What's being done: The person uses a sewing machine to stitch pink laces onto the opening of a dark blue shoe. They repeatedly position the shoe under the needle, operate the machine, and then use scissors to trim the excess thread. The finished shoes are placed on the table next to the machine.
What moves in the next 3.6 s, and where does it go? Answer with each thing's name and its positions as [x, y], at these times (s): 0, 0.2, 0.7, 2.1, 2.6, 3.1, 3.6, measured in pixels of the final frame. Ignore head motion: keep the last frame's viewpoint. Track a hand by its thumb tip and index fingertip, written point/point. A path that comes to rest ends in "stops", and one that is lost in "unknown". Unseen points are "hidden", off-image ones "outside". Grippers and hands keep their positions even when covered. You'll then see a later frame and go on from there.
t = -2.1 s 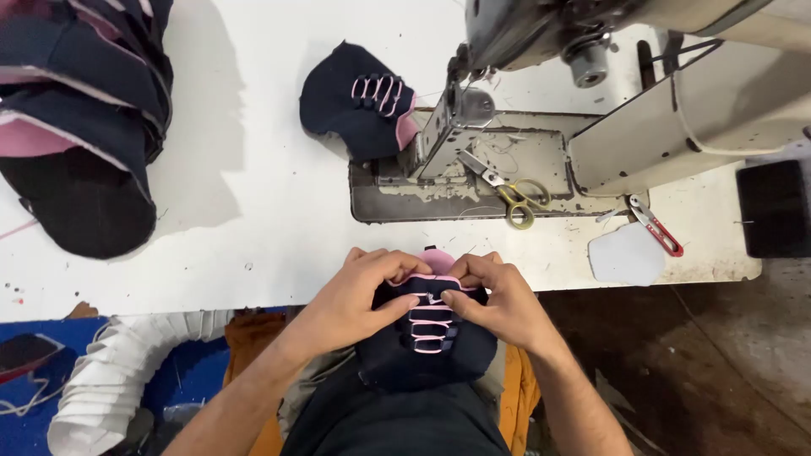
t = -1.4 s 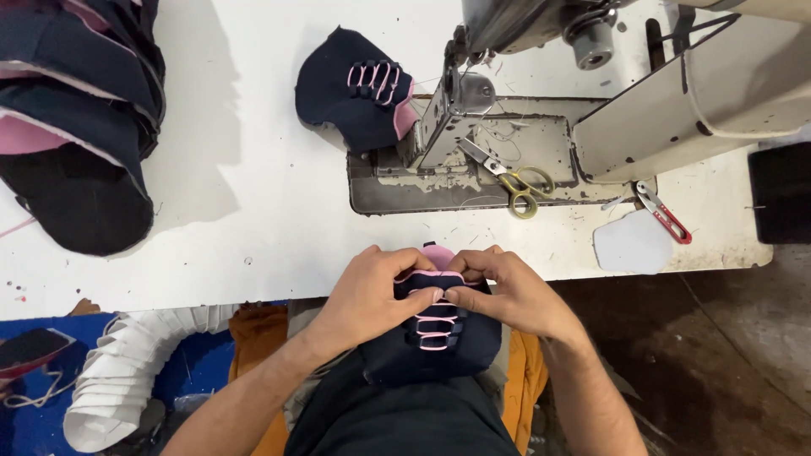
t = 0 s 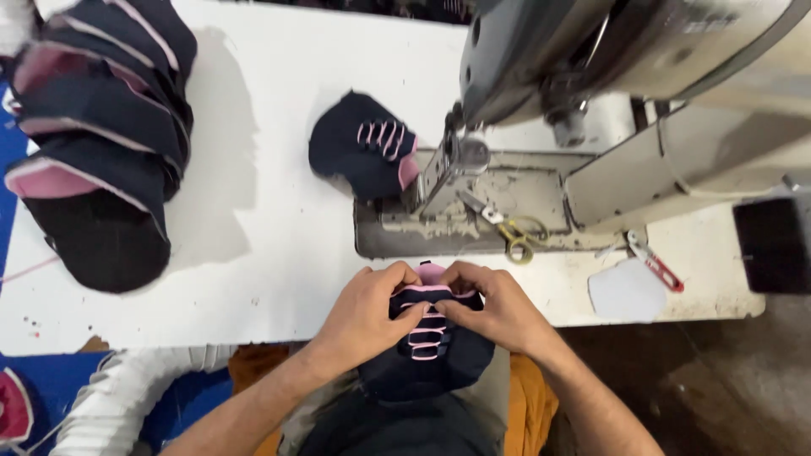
navy shoe upper with pink laces: [426, 337] [443, 269] [451, 228] [451, 226] [457, 214] [449, 217] [449, 217]
navy shoe upper with pink laces: [362, 146] [362, 146] [362, 146] [362, 146] [362, 146] [421, 97] [435, 35]
scissors with olive-gold handles: [504, 228] [504, 228] [504, 228] [504, 228] [504, 228] [527, 238] [548, 231]
left hand: [425, 309]/[415, 289] [442, 231]/[428, 211] [443, 164]/[441, 155] [439, 163]/[431, 141] [439, 153]/[431, 133] [423, 123]/[416, 61] [451, 20]/outside
right hand: [443, 309]/[442, 290] [461, 232]/[488, 178] [473, 160]/[460, 145] [713, 221]/[808, 181] [736, 205]/outside [528, 255]/[524, 218] [546, 249]/[509, 229]

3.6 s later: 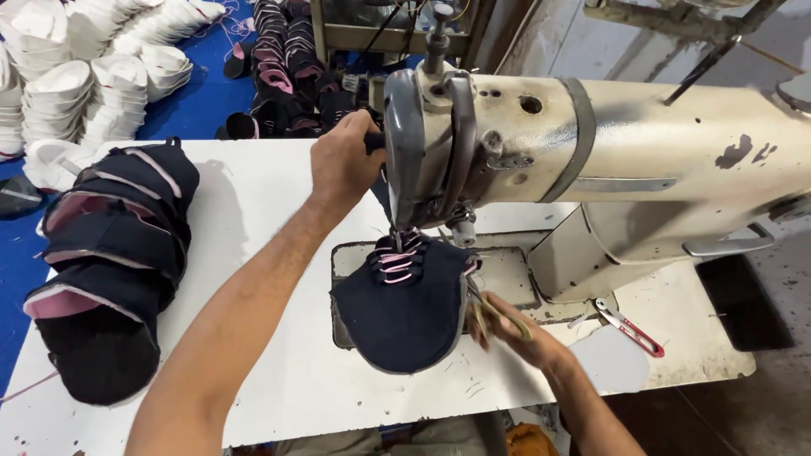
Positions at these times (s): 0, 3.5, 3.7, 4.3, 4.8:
navy shoe upper with pink laces: [96, 329] [248, 360] [360, 396] [367, 413] [368, 411]
scissors with olive-gold handles: [484, 304] [451, 317] stops
left hand: [387, 148]/[370, 137] [231, 403]/[232, 392] [329, 408]/[339, 388] [351, 401]/[363, 381] [365, 388]/[365, 381]

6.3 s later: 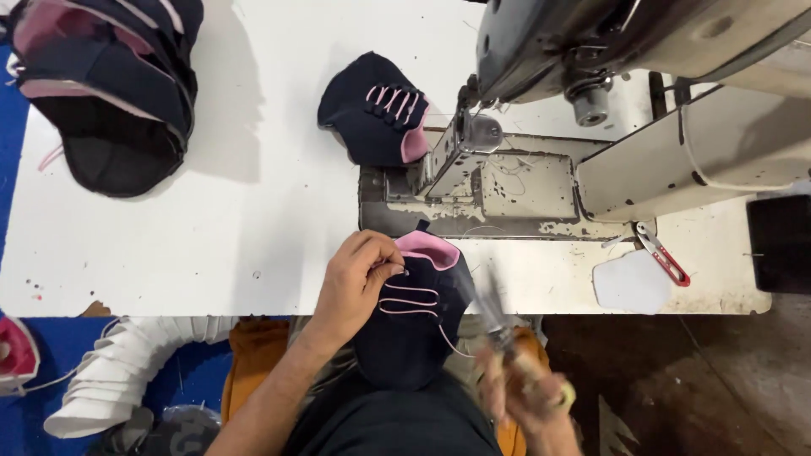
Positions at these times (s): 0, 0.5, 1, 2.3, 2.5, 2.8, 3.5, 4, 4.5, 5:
navy shoe upper with pink laces: [409, 308] [412, 306] [412, 308] [416, 327] [413, 334] [401, 326] [414, 318] [404, 320] [398, 306] [401, 316]
scissors with olive-gold handles: [504, 345] [461, 352] [527, 225] [535, 220] stops
left hand: [398, 265]/[394, 258] [398, 261]/[393, 254] [393, 283]/[398, 264] [426, 321]/[424, 312] [413, 316]/[414, 310] [365, 279]/[363, 281] [357, 266]/[355, 272] [379, 279]/[373, 278] [358, 271]/[353, 271] [360, 271]/[354, 270]
right hand: [564, 380]/[498, 371] [510, 377]/[459, 378] [521, 258]/[538, 235] [448, 304]/[431, 262] [440, 304]/[423, 264] [427, 308]/[421, 266] [442, 298]/[433, 260] [427, 296]/[423, 261] [431, 285]/[425, 252] [436, 289]/[433, 258]

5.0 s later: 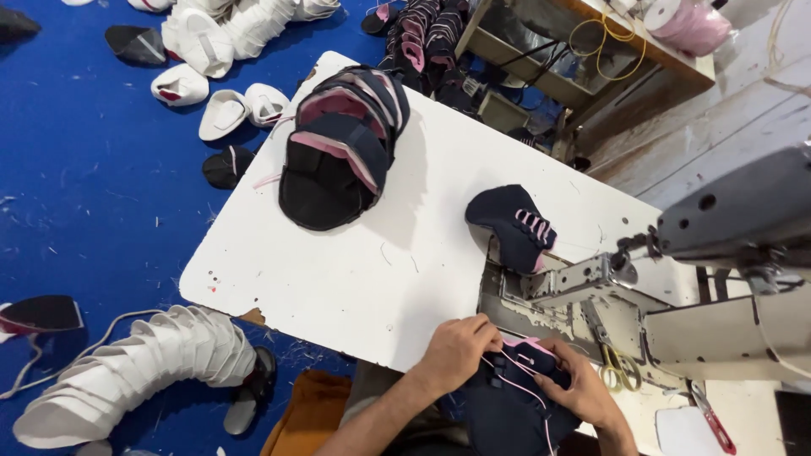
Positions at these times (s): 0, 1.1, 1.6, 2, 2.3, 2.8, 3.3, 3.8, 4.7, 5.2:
navy shoe upper with pink laces: [513, 399] [558, 364] [571, 373] [564, 365] [560, 364] [549, 365] [556, 365] [559, 365] [540, 328] [541, 329]
left hand: [498, 347]/[491, 344] [596, 427]/[599, 416] [556, 314]/[562, 316] [552, 281]/[560, 285] [538, 325]/[541, 316] [528, 357]/[529, 349] [544, 349]/[546, 342] [562, 353]/[561, 347] [566, 368]/[567, 362] [558, 364]/[558, 359]
right hand: [535, 381]/[532, 351] [570, 370]/[561, 334] [575, 369]/[586, 331] [565, 384]/[585, 342] [560, 382]/[581, 345] [550, 381]/[578, 350] [549, 382]/[574, 352] [550, 385]/[575, 342] [546, 347]/[561, 319] [556, 371]/[567, 318]

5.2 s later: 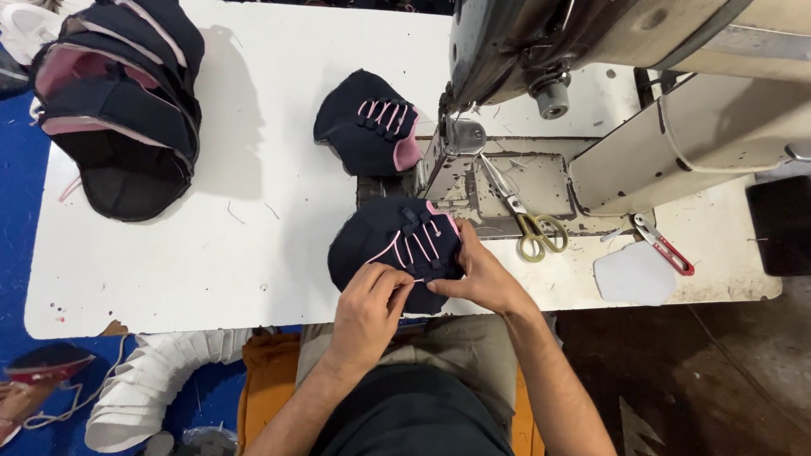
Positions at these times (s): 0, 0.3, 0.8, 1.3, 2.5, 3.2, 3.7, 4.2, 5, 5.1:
navy shoe upper with pink laces: [394, 251] [392, 250] [384, 257] [406, 273] [400, 284] [392, 264] [386, 265] [374, 282] [418, 332] [419, 330]
left hand: [410, 285]/[405, 281] [420, 287]/[417, 274] [496, 407]/[498, 401] [378, 225]/[384, 204] [385, 256]/[379, 242] [427, 316]/[426, 311] [431, 303]/[428, 298] [446, 309]/[442, 301] [417, 293]/[408, 286] [413, 296]/[406, 280]
right hand: [430, 287]/[438, 225] [428, 286]/[433, 228] [426, 248]/[437, 231] [414, 291]/[432, 248] [407, 306]/[421, 258] [435, 264]/[433, 243] [431, 259]/[427, 251] [423, 265]/[417, 256] [427, 299]/[428, 280] [426, 299]/[428, 290]

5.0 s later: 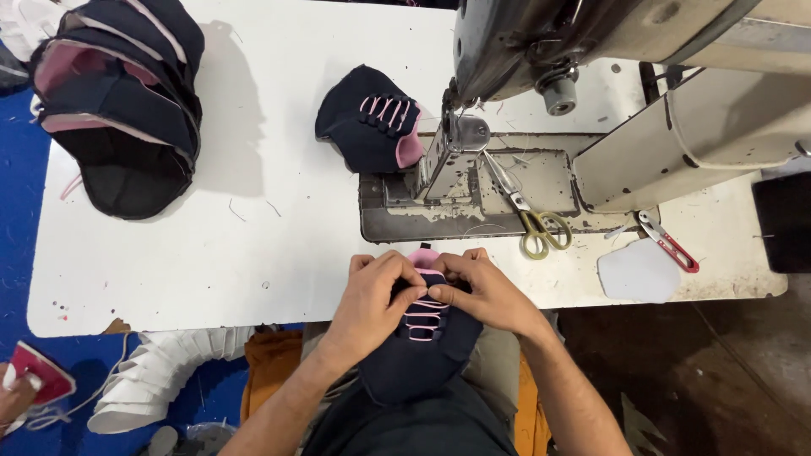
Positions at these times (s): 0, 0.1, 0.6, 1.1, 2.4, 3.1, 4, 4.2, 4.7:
navy shoe upper with pink laces: [421, 329] [422, 328] [416, 334] [416, 329] [416, 323] [454, 223] [454, 204] [454, 196] [452, 192]
left hand: [420, 290]/[412, 283] [417, 293]/[410, 278] [407, 304]/[415, 270] [417, 297]/[413, 276] [416, 292]/[405, 275] [445, 158]/[442, 152] [444, 154]/[436, 117] [446, 145]/[436, 109] [444, 144]/[431, 112]
right hand: [430, 296]/[431, 277] [429, 296]/[432, 288] [434, 305]/[432, 295] [431, 302]/[431, 283] [434, 293]/[433, 279] [475, 160]/[486, 119] [468, 136]/[459, 127] [473, 131]/[466, 125] [726, 156]/[786, 140]

